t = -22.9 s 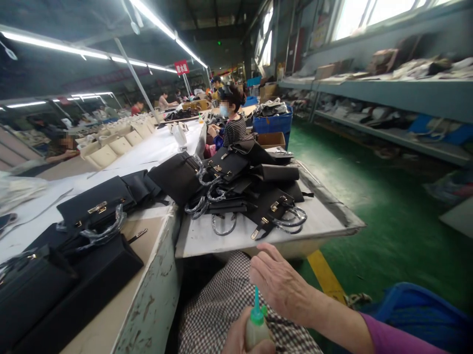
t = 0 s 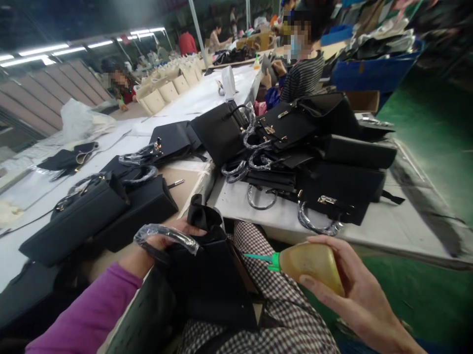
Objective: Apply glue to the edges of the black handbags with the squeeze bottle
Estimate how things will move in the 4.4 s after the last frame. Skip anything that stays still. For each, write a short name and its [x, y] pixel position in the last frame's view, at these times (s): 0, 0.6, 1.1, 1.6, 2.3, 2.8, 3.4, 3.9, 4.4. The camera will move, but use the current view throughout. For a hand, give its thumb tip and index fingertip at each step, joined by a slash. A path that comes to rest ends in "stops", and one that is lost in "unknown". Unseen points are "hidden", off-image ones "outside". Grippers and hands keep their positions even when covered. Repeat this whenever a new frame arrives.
glue squeeze bottle with green nozzle: [307, 265] [278, 248] [275, 249] [280, 262] [283, 283] [284, 284] [283, 288] [306, 263] [293, 261]
black handbag with plastic-wrapped handles: [207, 277] [207, 272] [207, 273] [207, 273] [207, 275] [208, 276] [208, 276] [207, 284] [207, 292]
left hand: [209, 234]/[211, 225] [212, 231]/[217, 216] stops
right hand: [303, 270]/[310, 240] [268, 255]/[276, 229] [266, 255]/[272, 229] [269, 269]/[273, 242] [274, 292]/[271, 264] [274, 294]/[271, 265] [275, 296]/[269, 271] [303, 259]/[303, 247] [287, 261]/[294, 247]

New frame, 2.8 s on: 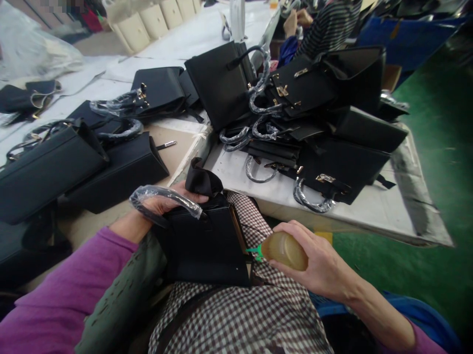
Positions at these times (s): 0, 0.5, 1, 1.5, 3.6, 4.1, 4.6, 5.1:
glue squeeze bottle with green nozzle: [283, 252] [280, 255] [308, 234] [291, 231] [286, 230] [275, 235] [282, 235] [280, 238]
black handbag with plastic-wrapped handles: [203, 241] [203, 241] [203, 248] [203, 256] [200, 263] [203, 260] stops
right hand: [271, 259]/[272, 234] [270, 261]/[267, 239] [307, 230]/[304, 219] [286, 231]/[292, 219] [279, 227]/[284, 219] [269, 235]/[273, 224] [277, 229]/[281, 231] [274, 230]/[278, 233]

